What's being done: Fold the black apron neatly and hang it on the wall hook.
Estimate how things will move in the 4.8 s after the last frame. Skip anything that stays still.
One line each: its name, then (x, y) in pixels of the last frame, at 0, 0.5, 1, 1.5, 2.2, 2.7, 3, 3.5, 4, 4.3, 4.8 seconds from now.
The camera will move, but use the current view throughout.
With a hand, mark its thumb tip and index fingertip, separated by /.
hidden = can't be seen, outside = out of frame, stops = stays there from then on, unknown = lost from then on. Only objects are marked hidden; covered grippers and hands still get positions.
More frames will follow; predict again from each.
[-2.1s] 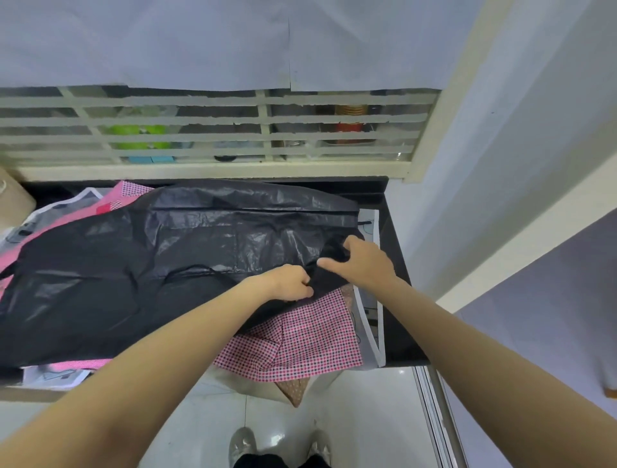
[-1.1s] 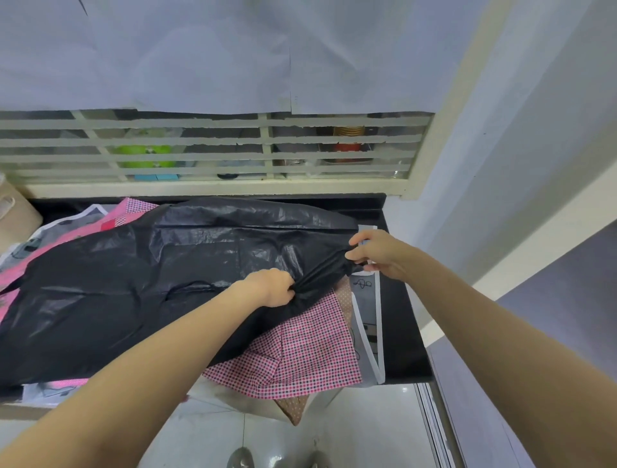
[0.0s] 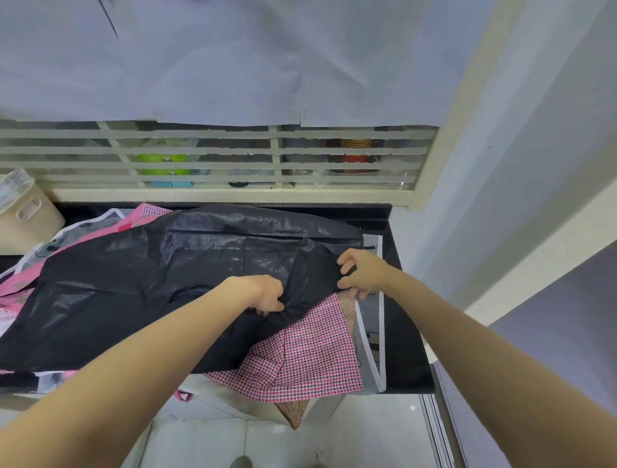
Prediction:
black apron: (191, 278) (205, 287) (210, 304) (203, 293) (203, 296) (215, 301) (210, 285) (199, 303) (212, 310) (212, 302) (216, 307)
left hand: (282, 303)/(270, 308) (308, 344)/(306, 340) (211, 294)/(223, 279) (183, 297)/(184, 294) (194, 277)/(196, 268) (210, 259)/(216, 254) (200, 208)/(195, 205) (180, 290)/(182, 281) (209, 256)/(225, 240) (217, 256)/(228, 239) (211, 255)/(207, 247)
right hand: (335, 283)/(336, 262) (369, 290)/(371, 288) (275, 293)/(267, 274) (289, 278)/(289, 278) (208, 203)/(228, 216) (258, 261)/(263, 247) (295, 232)/(296, 229) (282, 280)/(307, 278) (308, 255)/(307, 253) (316, 289)/(329, 284) (309, 242)/(310, 238)

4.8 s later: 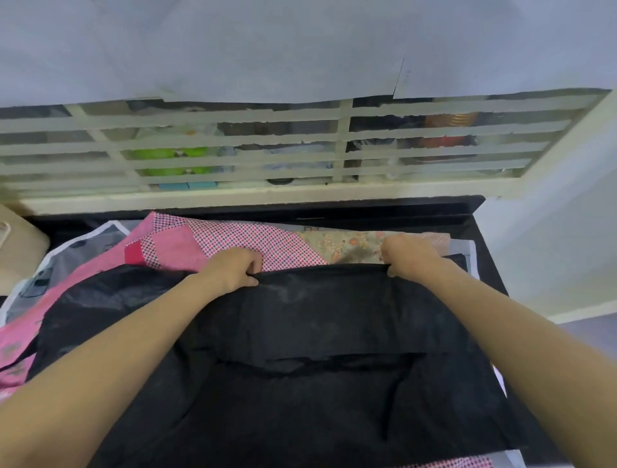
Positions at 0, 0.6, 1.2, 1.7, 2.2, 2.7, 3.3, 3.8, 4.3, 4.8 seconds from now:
black apron: (280, 362) (279, 348) (302, 347) (315, 342) (324, 339) (283, 345) (249, 360) (248, 364) (228, 364) (221, 359)
left hand: (256, 282)/(253, 276) (285, 256)/(287, 240) (375, 264)/(373, 247) (394, 268)/(390, 256) (399, 245)/(399, 243) (271, 254)/(279, 252) (179, 272)/(186, 266) (121, 275)/(132, 278) (108, 282)/(112, 280) (27, 280)/(44, 264)
right hand: (390, 263)/(389, 255) (420, 236)/(408, 225) (447, 256)/(445, 236) (446, 243)/(434, 233) (403, 248)/(395, 239) (413, 234)/(403, 234) (246, 262)/(244, 262) (244, 259)/(241, 255) (161, 276)/(171, 279) (172, 285)/(174, 270)

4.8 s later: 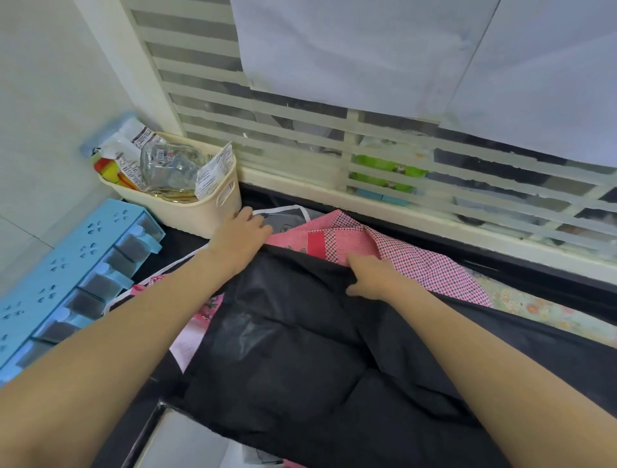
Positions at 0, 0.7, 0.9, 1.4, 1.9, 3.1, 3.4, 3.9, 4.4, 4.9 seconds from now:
black apron: (386, 371) (401, 388) (407, 395) (418, 395) (454, 367) (447, 355) (425, 339) (415, 336) (421, 358) (427, 349)
left hand: (252, 236)/(262, 227) (445, 332)/(445, 315) (435, 386)/(452, 347) (411, 308)/(413, 289) (428, 277)/(423, 262) (422, 264)/(426, 231) (467, 361)/(490, 333) (459, 372)/(478, 327) (461, 368)/(477, 326) (428, 283)/(441, 252)
right hand: (348, 282)/(349, 268) (512, 357)/(514, 318) (520, 390)/(516, 324) (562, 359)/(545, 323) outside (608, 341)/(613, 294) (559, 375)/(561, 341) (552, 362)/(559, 331) (564, 341)/(565, 320) (508, 344)/(519, 282)

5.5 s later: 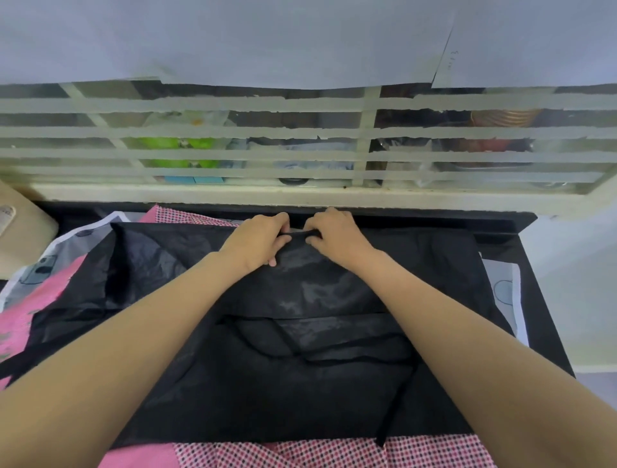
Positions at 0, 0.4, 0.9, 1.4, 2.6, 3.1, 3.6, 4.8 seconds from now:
black apron: (280, 328) (287, 324) (271, 333) (267, 336) (273, 384) (258, 375) (274, 380) (305, 381)
left hand: (289, 235)/(283, 235) (273, 230)/(267, 234) (279, 235)/(278, 234) (188, 242)/(192, 244) (256, 431)/(252, 389) (293, 429)/(291, 402) (371, 357)/(363, 365) (379, 316)/(386, 305)
right hand: (305, 232)/(300, 223) (410, 221)/(394, 222) (301, 239)/(290, 222) (328, 258)/(325, 233) (375, 413)/(368, 366) (434, 408)/(425, 394) (443, 426)/(422, 411) (503, 335)/(515, 311)

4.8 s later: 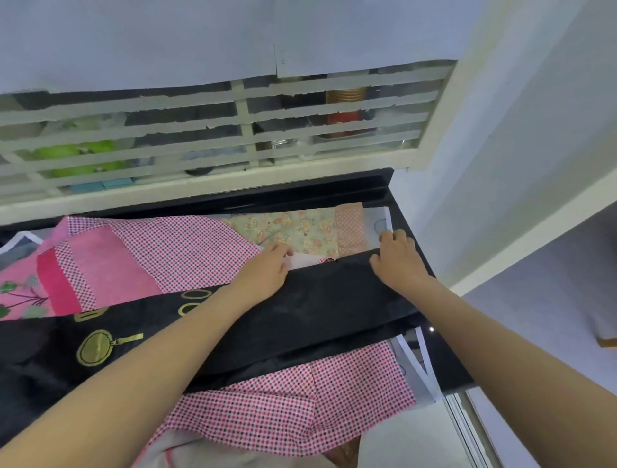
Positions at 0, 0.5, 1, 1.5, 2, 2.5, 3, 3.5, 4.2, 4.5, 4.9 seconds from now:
black apron: (236, 328) (243, 325) (237, 335) (242, 336) (236, 333) (234, 332) (217, 318) (239, 301) (216, 305) (202, 310) (199, 305)
left hand: (286, 260)/(293, 253) (291, 267)/(296, 275) (286, 270)/(291, 270) (289, 270)/(293, 281) (244, 274)/(244, 287) (164, 293)/(160, 310) (116, 292)/(116, 293) (104, 353)/(110, 279) outside (13, 283)/(12, 285) outside
right hand: (375, 250)/(382, 233) (353, 247)/(348, 251) (332, 262)/(351, 270) (340, 267)/(348, 280) (278, 269)/(271, 273) (226, 278)/(232, 288) (192, 278)/(199, 280) (151, 353)/(143, 312) (129, 359)/(103, 299) (137, 362)/(92, 304) (134, 361)/(88, 306)

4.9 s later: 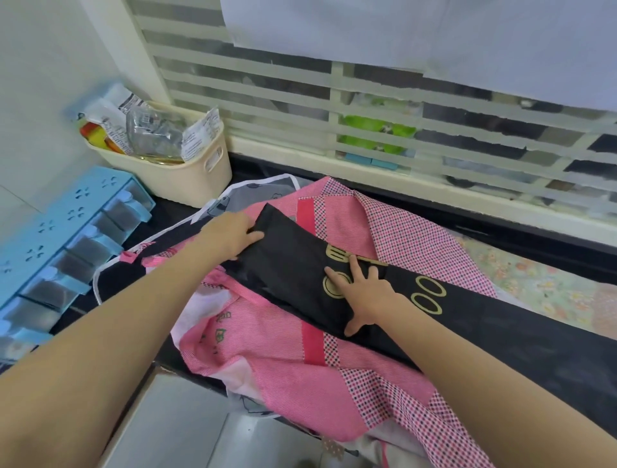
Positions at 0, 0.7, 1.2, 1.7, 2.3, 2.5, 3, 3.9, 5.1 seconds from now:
black apron: (439, 318) (440, 324) (425, 320) (426, 328) (447, 329) (450, 325) (413, 314) (393, 314) (413, 332)
left hand: (263, 229)/(245, 241) (314, 297)/(320, 249) (404, 303)/(405, 259) (402, 328)/(411, 267) (466, 389)/(460, 370) (464, 377)/(471, 358) (458, 371)/(467, 332) (444, 366)/(450, 335) outside/(512, 437)
right hand: (346, 331)/(325, 262) (329, 337)/(344, 263) (395, 299)/(417, 269) (489, 367)/(521, 328) (545, 420)/(533, 403) (549, 409)/(534, 403) (524, 407)/(515, 334) (561, 381)/(535, 348) (530, 381)/(526, 385)

